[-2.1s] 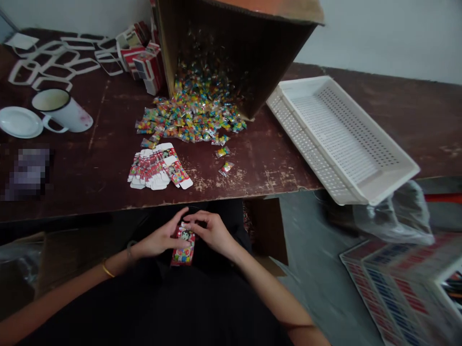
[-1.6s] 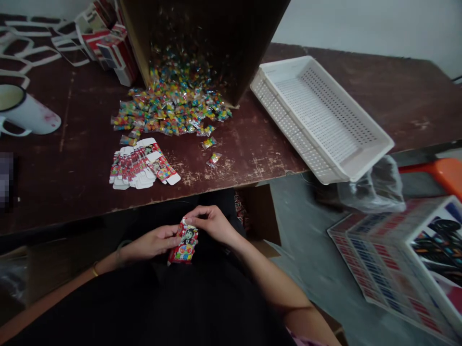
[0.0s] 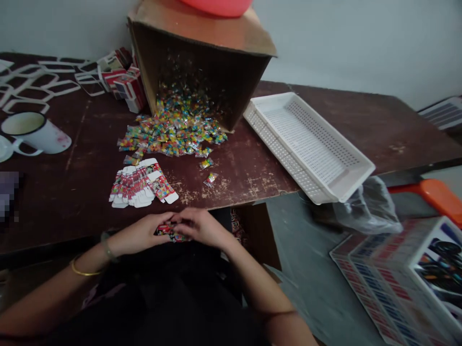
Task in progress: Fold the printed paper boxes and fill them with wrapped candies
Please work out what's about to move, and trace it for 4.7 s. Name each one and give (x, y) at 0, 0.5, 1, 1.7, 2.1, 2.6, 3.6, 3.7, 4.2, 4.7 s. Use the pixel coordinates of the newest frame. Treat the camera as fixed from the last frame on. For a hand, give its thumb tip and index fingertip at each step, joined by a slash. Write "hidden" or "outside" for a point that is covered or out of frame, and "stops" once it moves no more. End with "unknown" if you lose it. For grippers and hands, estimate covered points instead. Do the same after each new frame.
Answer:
colorful printed paper box: (170, 232) (180, 214) (174, 221) (177, 222) (171, 224) hidden hidden hidden hidden hidden
colorful printed paper box: (162, 187) (162, 187) (162, 187) (162, 187) (162, 187) (162, 187) (164, 238) (164, 246) (171, 251) (171, 267)
small wrapped candy: (212, 179) (195, 207) hidden hidden hidden hidden hidden hidden hidden hidden
left hand: (174, 233)/(181, 218) (180, 223)/(185, 208) (169, 206)/(183, 213) (173, 224)/(182, 223) (170, 221)/(179, 216) (174, 215)/(182, 209) (177, 243)/(175, 243) (176, 249)/(176, 247) (172, 247)/(167, 230) unknown
right hand: (181, 217)/(178, 211) (195, 212)/(191, 204) (186, 208)/(186, 206) (173, 227)/(169, 222) (176, 214)/(170, 210) (239, 210)/(236, 203) (166, 232)/(168, 229) (168, 239)/(169, 237) (187, 236)/(185, 234) (169, 252)/(163, 256)

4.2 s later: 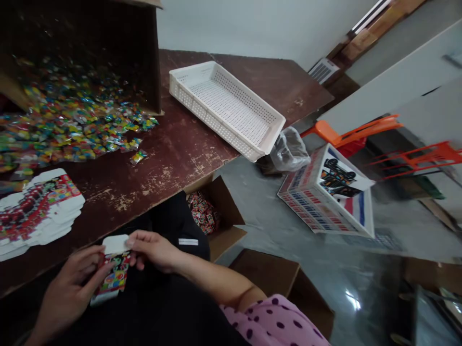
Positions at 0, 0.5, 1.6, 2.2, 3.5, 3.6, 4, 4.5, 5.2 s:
colorful printed paper box: (113, 270) (105, 292) (58, 312) (80, 243) (74, 245) (65, 253) (63, 256) hidden hidden
small wrapped candy: (138, 157) (138, 157) (129, 146) (100, 211) hidden hidden hidden hidden hidden
right hand: (123, 247)/(125, 245) (103, 276)/(97, 283) (121, 172)/(122, 155) (94, 212)/(92, 209) (88, 238)/(70, 240) (84, 240)/(64, 244) (80, 238)/(65, 235) (143, 205)/(136, 203) (92, 205)/(90, 204)

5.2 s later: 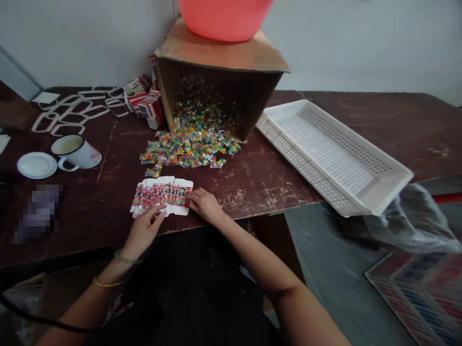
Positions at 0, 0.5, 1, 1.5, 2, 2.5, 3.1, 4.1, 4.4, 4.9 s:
colorful printed paper box: (183, 196) (190, 197) (184, 242) (184, 237) (182, 240) (188, 247) (185, 279) (184, 234) (184, 223) (185, 233)
left hand: (164, 211)/(167, 205) (177, 221)/(182, 219) (192, 235)/(191, 234) (192, 233)/(194, 223) (192, 240)/(191, 234) (191, 239)/(188, 232) (187, 265)/(188, 246) unknown
right hand: (187, 201)/(184, 199) (193, 209)/(190, 206) (191, 228)/(186, 215) (189, 227)/(187, 222) (184, 239)/(185, 230) (196, 242)/(191, 233) (186, 272)/(182, 268) (212, 186)/(215, 171) (213, 226)/(205, 218) (193, 219)/(186, 209)

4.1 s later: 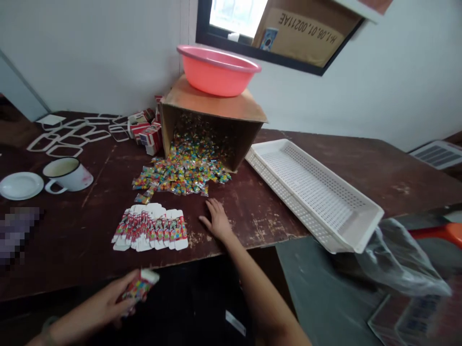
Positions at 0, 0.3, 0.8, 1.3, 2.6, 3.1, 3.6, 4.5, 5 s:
colorful printed paper box: (168, 269) (169, 256) (169, 268) (172, 270) hidden hidden hidden hidden hidden
colorful printed paper box: (178, 229) (178, 229) (178, 229) (178, 229) (178, 222) (178, 268) (190, 284) (164, 332) (166, 331)
right hand: (202, 214)/(206, 199) (200, 260)/(192, 251) (179, 252)/(173, 240) (171, 267)/(168, 260) (173, 240)/(172, 233) (176, 257)/(179, 246) (189, 278)/(188, 263) (169, 308)/(163, 319) (172, 325)/(164, 318)

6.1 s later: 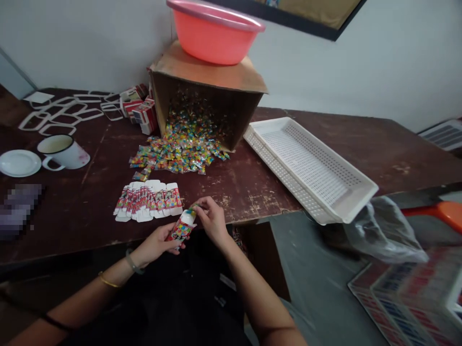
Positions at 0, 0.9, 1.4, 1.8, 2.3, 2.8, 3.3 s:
colorful printed paper box: (181, 230) (170, 237) (169, 231) (234, 244) hidden hidden hidden
colorful printed paper box: hidden hidden hidden (174, 196) (171, 203) (170, 232) (177, 241)
left hand: (185, 241)/(187, 227) (173, 229)/(181, 231) (170, 232)/(177, 229) (175, 221)/(182, 216) (161, 215)/(171, 204) (184, 231)/(184, 226) (182, 243)/(181, 225)
right hand: (192, 209)/(192, 208) (176, 232)/(172, 220) (174, 223)/(168, 220) (234, 229)/(227, 226) (183, 209)/(180, 206) (175, 224)/(177, 214) (173, 237)/(180, 228)

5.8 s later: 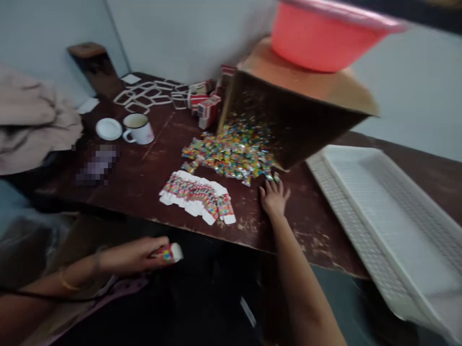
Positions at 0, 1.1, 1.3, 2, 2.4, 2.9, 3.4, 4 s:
colorful printed paper box: (167, 254) (207, 246) (205, 244) (208, 248) (268, 281) hidden hidden hidden
colorful printed paper box: (226, 207) (226, 207) (226, 207) (226, 207) (226, 207) (207, 219) (203, 261) (197, 280)
left hand: (166, 265)/(169, 260) (212, 243)/(215, 237) (206, 226)/(212, 240) (210, 237)/(216, 238) (217, 239)/(223, 239) (214, 219)/(217, 217) (213, 267)/(210, 259) (196, 277)/(201, 268)
right hand: (261, 189)/(264, 182) (217, 237)/(214, 234) (212, 241)/(208, 237) (215, 239)/(210, 233) (258, 262)/(252, 253) (213, 235)/(209, 225) (210, 256)/(211, 256) (213, 277)/(209, 268)

